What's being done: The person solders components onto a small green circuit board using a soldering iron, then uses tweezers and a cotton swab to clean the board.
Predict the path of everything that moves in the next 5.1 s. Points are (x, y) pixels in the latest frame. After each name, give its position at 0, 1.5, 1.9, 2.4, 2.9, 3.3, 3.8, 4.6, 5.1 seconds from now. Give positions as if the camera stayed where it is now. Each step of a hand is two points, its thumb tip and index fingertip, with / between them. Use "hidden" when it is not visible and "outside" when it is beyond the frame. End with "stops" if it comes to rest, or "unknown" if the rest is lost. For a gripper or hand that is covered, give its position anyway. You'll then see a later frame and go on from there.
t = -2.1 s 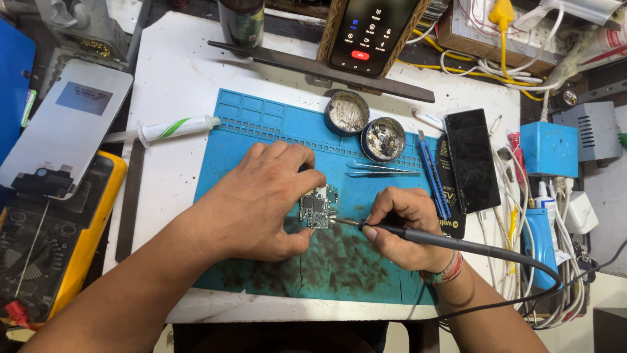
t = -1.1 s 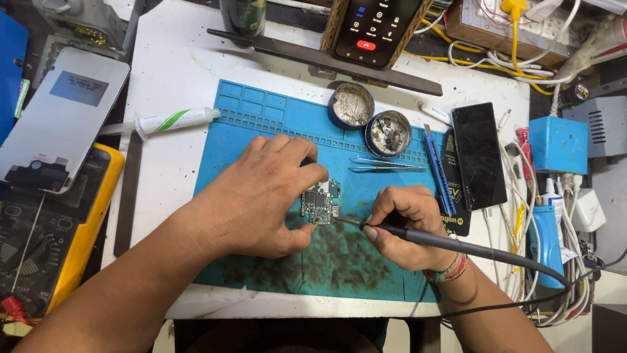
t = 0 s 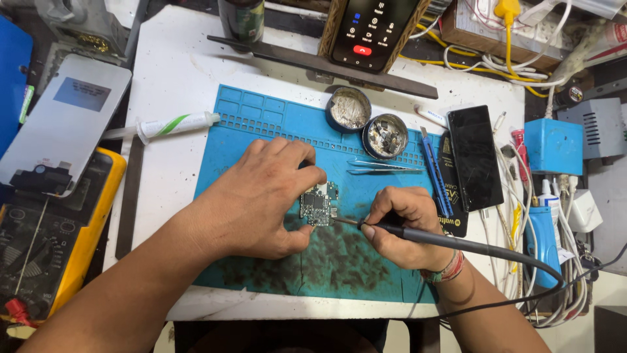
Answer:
soldering iron with dark handle: (411, 234) (411, 233) (411, 233) (411, 231) (411, 235) (411, 234) (411, 238) (410, 240) (420, 217)
left hand: (306, 235)/(318, 183) (305, 235)/(317, 183) (306, 235)/(318, 183) (305, 235)/(317, 184) (306, 235)/(317, 181) (306, 234)/(317, 182) (307, 234)/(319, 183) (305, 234)/(318, 183) (311, 232)/(305, 186)
right hand: (368, 229)/(378, 227) (369, 225)/(377, 222) (369, 225)/(377, 222) (369, 224)/(377, 222) (367, 229)/(377, 226) (368, 228)/(378, 226) (367, 232)/(378, 231) (367, 238)/(379, 235) (381, 204)/(388, 202)

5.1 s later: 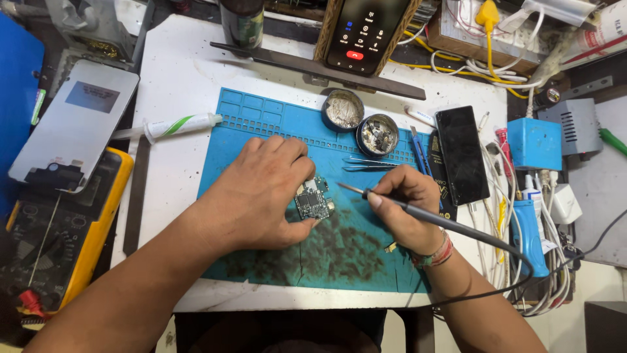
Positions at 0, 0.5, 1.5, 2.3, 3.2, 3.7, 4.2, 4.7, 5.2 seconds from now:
soldering iron with dark handle: (411, 210) (405, 266) (375, 293) stops
right hand: (375, 198)/(381, 196) (375, 242)/(380, 236) (345, 258)/(355, 253) (341, 262)/(353, 257) (339, 262)/(351, 258) (340, 263)/(351, 258) (341, 262)/(351, 258) (341, 261)/(353, 256) (345, 261)/(355, 255)

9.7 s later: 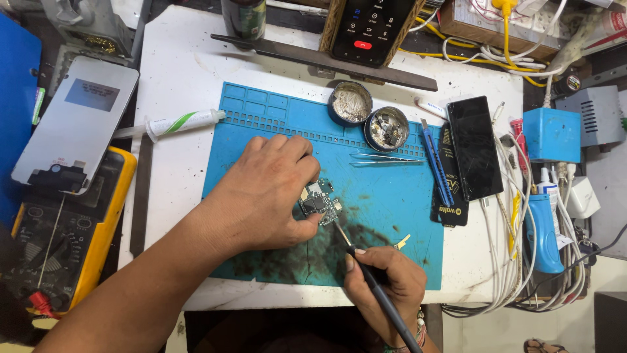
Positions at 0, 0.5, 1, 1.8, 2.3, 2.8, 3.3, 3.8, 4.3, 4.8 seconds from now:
soldering iron with dark handle: (378, 292) (382, 293) (381, 291) (381, 290) (380, 290) (395, 292) (405, 290) (431, 229) (412, 236) (412, 236)
left hand: (314, 220)/(303, 184) (315, 220)/(305, 183) (313, 220)/(304, 184) (315, 220)/(305, 184) (315, 220)/(304, 184) (315, 221)/(306, 183) (314, 234)/(314, 182) (307, 227)/(322, 178) (312, 225)/(322, 176) (312, 225)/(322, 174)
right hand: (348, 260)/(359, 254) (353, 257)/(364, 253) (354, 257)/(363, 252) (355, 257)/(363, 252) (354, 257)/(363, 252) (364, 257)/(372, 250) (369, 254)/(377, 246) (382, 220)/(385, 210) (365, 224)/(374, 219) (364, 225)/(371, 218)

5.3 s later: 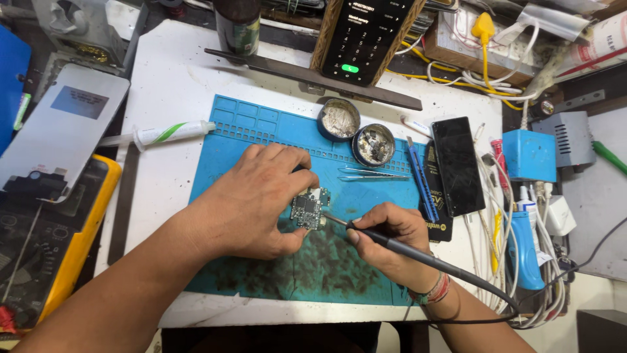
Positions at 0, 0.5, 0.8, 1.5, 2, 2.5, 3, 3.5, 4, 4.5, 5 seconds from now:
soldering iron with dark handle: (397, 246) (396, 248) (395, 247) (395, 247) (395, 248) (395, 250) (395, 250) (395, 252) (395, 253) (415, 252) (479, 274)
right hand: (351, 235)/(358, 231) (351, 237)/(358, 233) (351, 237)/(358, 233) (350, 238)/(357, 233) (351, 240)/(358, 237) (351, 241)/(359, 238) (352, 242)/(360, 239) (351, 244)/(359, 241) (351, 245)/(358, 242) (377, 222)/(383, 221) (432, 233)/(444, 232)

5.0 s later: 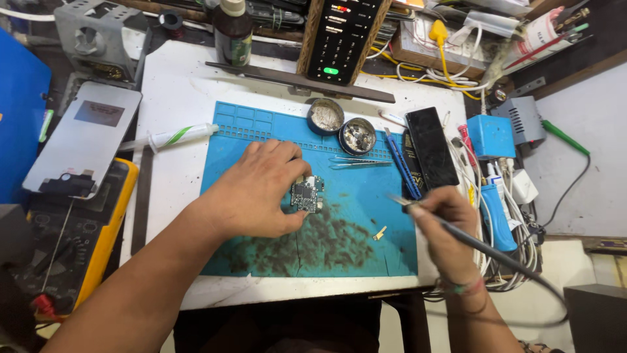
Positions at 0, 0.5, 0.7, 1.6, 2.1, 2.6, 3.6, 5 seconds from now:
small green circuit board: (307, 194) (305, 196) (306, 198) (299, 213) (307, 200) stops
soldering iron with dark handle: (458, 234) (405, 184) (236, 106) (42, 44) stops
metal tweezers: (361, 162) (361, 162) (361, 162) (361, 162) (356, 165) (375, 171) (390, 127) (424, 136)
left hand: (301, 217)/(304, 177) (302, 220)/(300, 181) (303, 223)/(292, 184) (303, 227)/(310, 174) (313, 220)/(298, 184) (310, 181)/(294, 167) (9, 337)/outside (278, 162)/(277, 133)
right hand: (417, 210)/(427, 208) (372, 172)/(386, 159) (198, 111)/(192, 80) (142, 105)/(136, 72) (375, 173)/(379, 162) (359, 177)/(361, 173) (370, 123)/(375, 107) (424, 111)/(410, 135)

